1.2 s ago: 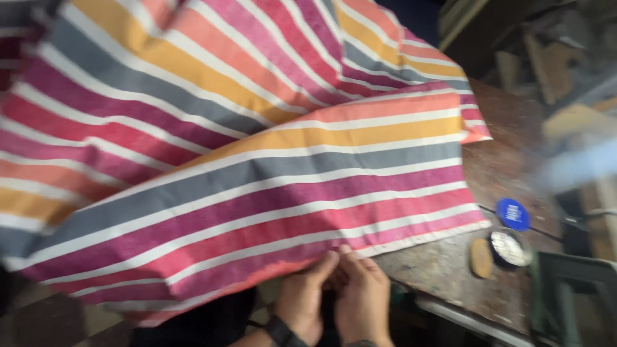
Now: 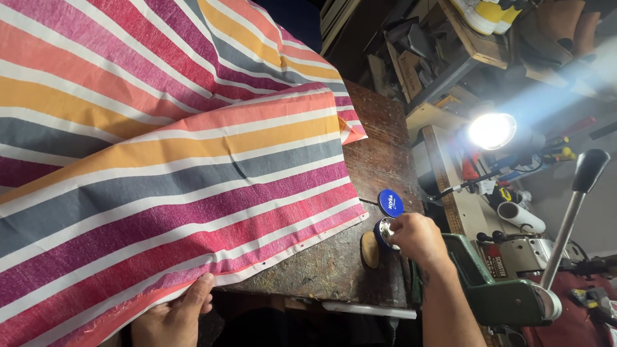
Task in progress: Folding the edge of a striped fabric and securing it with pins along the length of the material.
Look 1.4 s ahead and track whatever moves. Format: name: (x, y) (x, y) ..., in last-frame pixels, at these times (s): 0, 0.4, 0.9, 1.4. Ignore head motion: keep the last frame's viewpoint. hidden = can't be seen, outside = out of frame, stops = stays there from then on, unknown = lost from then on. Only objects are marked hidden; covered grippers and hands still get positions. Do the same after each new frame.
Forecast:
multicolored striped fabric: (174, 154) (173, 154) (174, 154) (188, 147)

